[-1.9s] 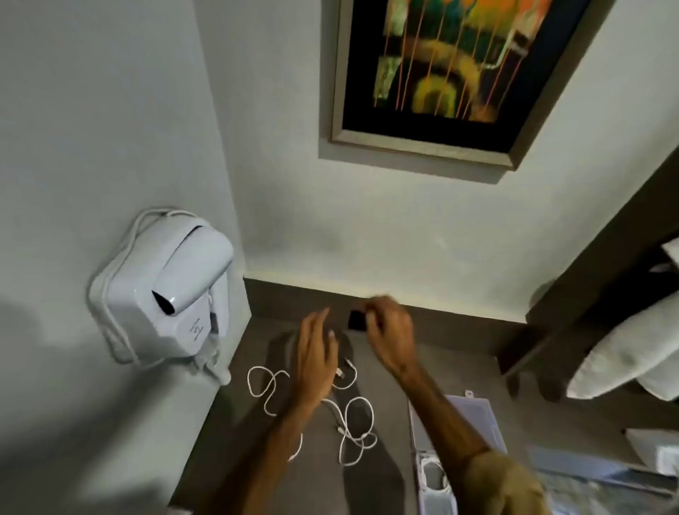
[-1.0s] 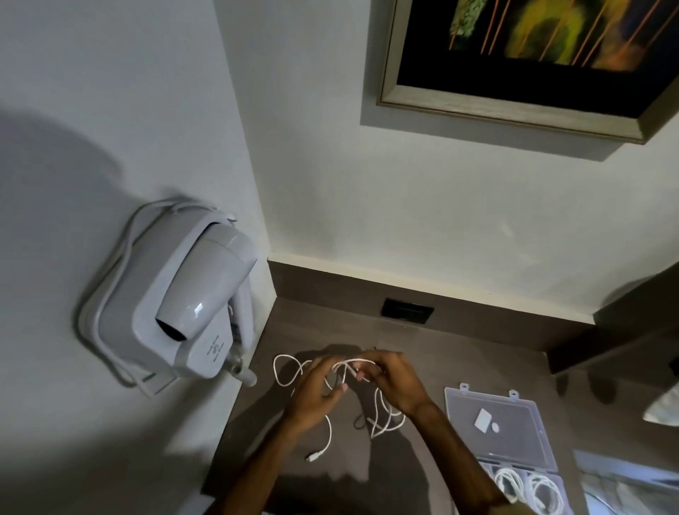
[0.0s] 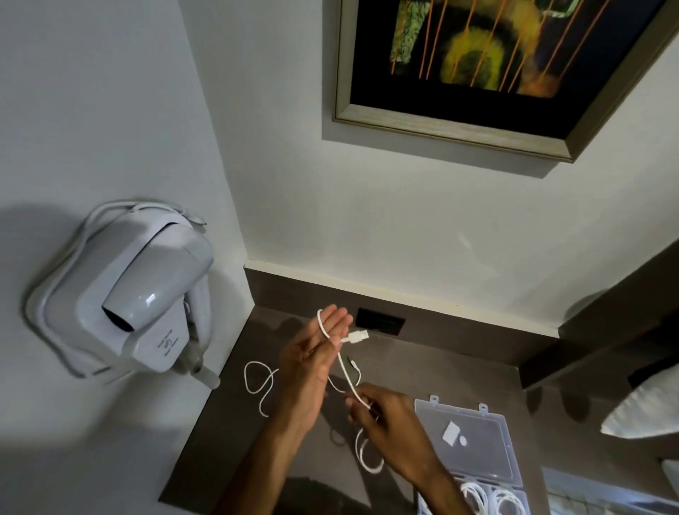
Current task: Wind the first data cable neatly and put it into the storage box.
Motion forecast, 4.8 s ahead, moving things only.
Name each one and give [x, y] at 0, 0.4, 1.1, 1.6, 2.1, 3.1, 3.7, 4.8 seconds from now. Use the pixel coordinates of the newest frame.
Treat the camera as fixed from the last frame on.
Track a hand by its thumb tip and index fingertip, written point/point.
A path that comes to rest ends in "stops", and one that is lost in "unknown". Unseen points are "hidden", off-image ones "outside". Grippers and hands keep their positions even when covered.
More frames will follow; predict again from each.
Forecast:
white USB data cable: [352, 384] [387, 354] [348, 380] [388, 379] [366, 390] [399, 373] [369, 356] [394, 378]
left hand: [340, 337]/[335, 306] [361, 356]/[379, 344] [356, 334]/[347, 312] [364, 342]/[407, 371] [334, 350]/[374, 392] [383, 352]/[412, 367] [354, 338]/[373, 353] [392, 368]/[410, 373]
right hand: [349, 399]/[346, 406] [391, 338]/[386, 332] [356, 412]/[349, 400] [395, 349]/[381, 345] [405, 332]/[388, 341] [410, 323]/[404, 326] [396, 354]/[388, 350] [393, 359]/[379, 343]

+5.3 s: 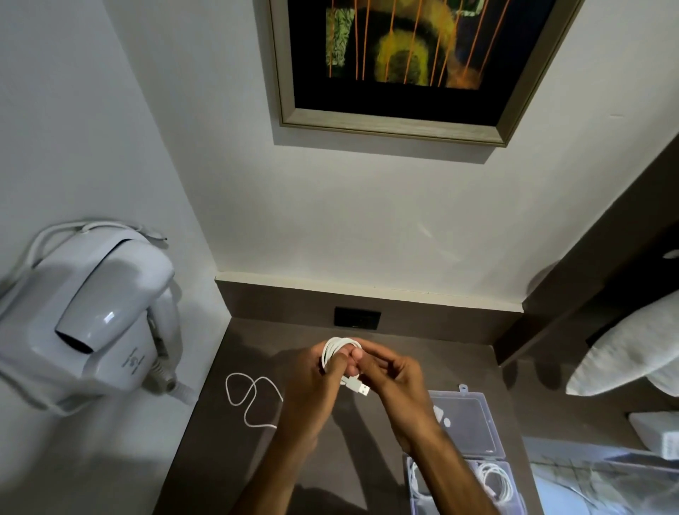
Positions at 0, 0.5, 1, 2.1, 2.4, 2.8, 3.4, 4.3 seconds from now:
white USB data cable: [343, 359] [343, 363] [342, 374] [347, 381] [352, 390] [365, 408] [385, 438] outside
left hand: [345, 348]/[355, 361] [340, 354]/[334, 344] [339, 364]/[343, 358] [343, 370]/[348, 363] [351, 376]/[354, 354] [362, 394]/[367, 369] [379, 421]/[397, 415] outside/[420, 511]
right hand: [357, 353]/[350, 337] [356, 357]/[346, 346] [356, 362]/[353, 356] [365, 383]/[356, 372] [373, 387]/[362, 378] [371, 403]/[376, 392] [396, 444]/[385, 432] outside

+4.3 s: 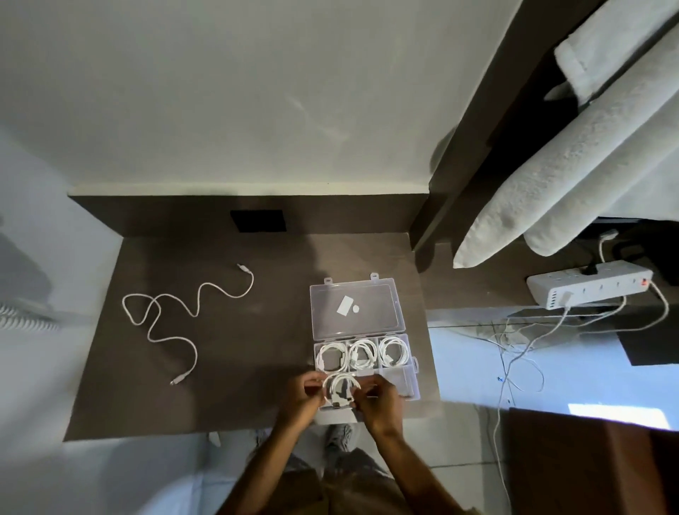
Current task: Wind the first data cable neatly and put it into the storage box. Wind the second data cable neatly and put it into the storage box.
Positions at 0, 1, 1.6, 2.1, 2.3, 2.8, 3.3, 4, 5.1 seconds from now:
white USB data cable: [342, 389] [333, 388] [333, 390] [332, 389] [329, 390] [324, 381] stops
white USB data cable: [180, 313] [180, 313] [180, 313] [180, 313] [180, 313] [187, 311] [192, 310] [195, 324] [228, 248]
left hand: [320, 396]/[323, 384] [332, 402]/[329, 385] [318, 400]/[321, 381] [317, 387]/[309, 374] [321, 390]/[309, 380] [202, 367]/[184, 354] [195, 353]/[191, 359] [169, 353]/[179, 342] [124, 281]/[149, 271]
right hand: [354, 393]/[357, 391] [347, 398]/[344, 381] [341, 405]/[345, 391] [331, 401]/[342, 390] [328, 407]/[339, 389] [233, 351]/[231, 345] [210, 329]/[197, 324] [191, 340]/[167, 323] [161, 247]/[158, 244]

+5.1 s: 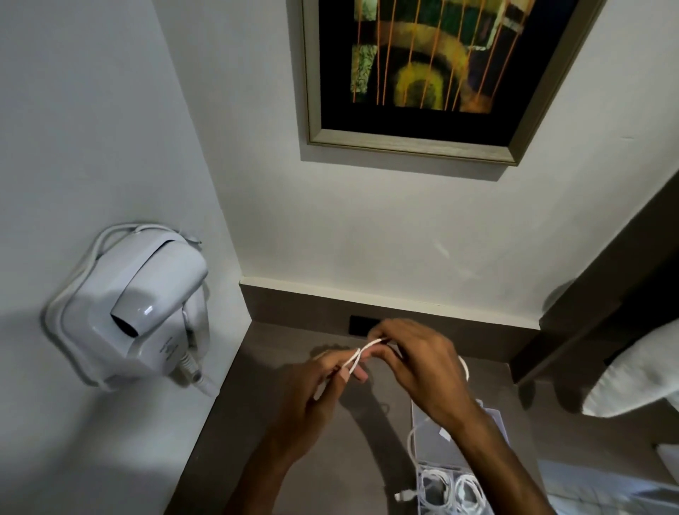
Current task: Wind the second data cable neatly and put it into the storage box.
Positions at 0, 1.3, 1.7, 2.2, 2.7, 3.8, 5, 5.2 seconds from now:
white USB data cable: [369, 350] [354, 364] [315, 344] [365, 355] [333, 340] [367, 351] [338, 338] [353, 346]
left hand: [347, 368]/[364, 364] [334, 356]/[369, 356] [287, 314]/[310, 300] [342, 337]/[385, 347] [324, 329]/[349, 325] [338, 319]/[386, 342] [350, 345]/[355, 327] [353, 354]/[363, 335]
right hand: [370, 346]/[370, 343] [375, 345]/[362, 347] [325, 397]/[323, 422] [385, 300]/[378, 307] [339, 361]/[337, 362] [377, 319]/[368, 324] [341, 393]/[359, 371] [351, 383]/[350, 367]

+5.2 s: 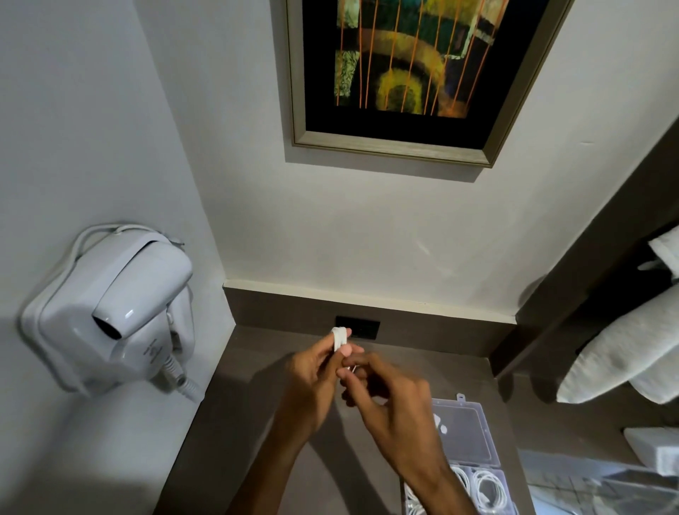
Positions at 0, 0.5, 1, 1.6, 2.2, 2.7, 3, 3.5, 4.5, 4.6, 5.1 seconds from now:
white USB data cable: [341, 342] [364, 397] [370, 398] [362, 379] [367, 370] [359, 372] [371, 361] [355, 364] [355, 367] [353, 367] [359, 384]
left hand: [341, 350]/[350, 331] [365, 365]/[381, 369] [380, 393]/[387, 376] [361, 371]/[359, 358] [342, 382]/[349, 357] [333, 352]/[340, 350] [339, 384]/[337, 356] [335, 354]/[337, 340] [359, 373]/[351, 353] [355, 370]/[350, 352] [357, 382]/[351, 368]
right hand: [340, 377]/[339, 361] [359, 367]/[356, 369] [366, 365]/[363, 366] [369, 366]/[364, 350] [380, 356]/[378, 343] [370, 360]/[368, 347] [384, 348]/[384, 335] [365, 353]/[364, 342] [366, 357]/[367, 344] [366, 355]/[367, 347] [379, 375]/[375, 366]

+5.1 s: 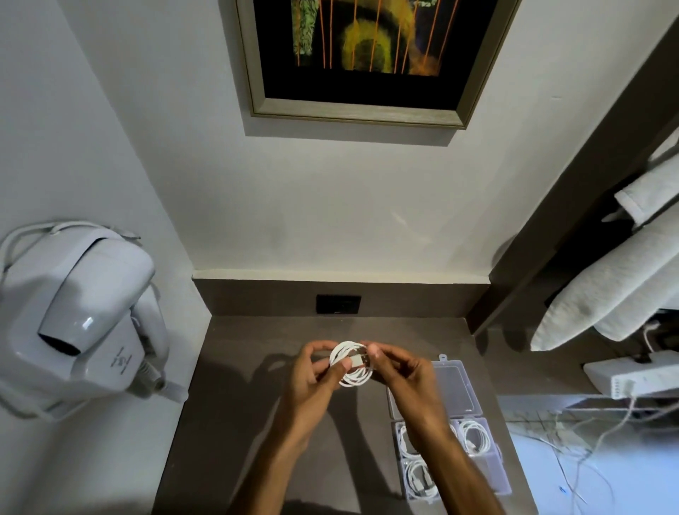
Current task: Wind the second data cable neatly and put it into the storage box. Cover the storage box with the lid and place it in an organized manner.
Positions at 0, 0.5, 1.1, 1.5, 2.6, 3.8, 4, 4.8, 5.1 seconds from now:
white USB data cable: [420, 479] [420, 479] [420, 479] [420, 479] [420, 479] [416, 446] stops
white USB data cable: [350, 363] [445, 438] [463, 472] [465, 479] [462, 457] [455, 439] stops
left hand: [348, 361]/[340, 348] [428, 435]/[431, 429] [446, 465]/[452, 463] [449, 473]/[442, 459] [415, 419]/[408, 410] [440, 476]/[398, 404] [436, 473]/[398, 405] [445, 479]/[401, 417] [439, 473]/[401, 412]
right hand: [369, 352]/[364, 343] [458, 444]/[460, 434] [477, 476]/[471, 471] [477, 483]/[470, 472] [506, 406]/[503, 405] [478, 469]/[480, 407] [472, 465]/[481, 407] [472, 457]/[486, 405] [473, 454]/[488, 404]

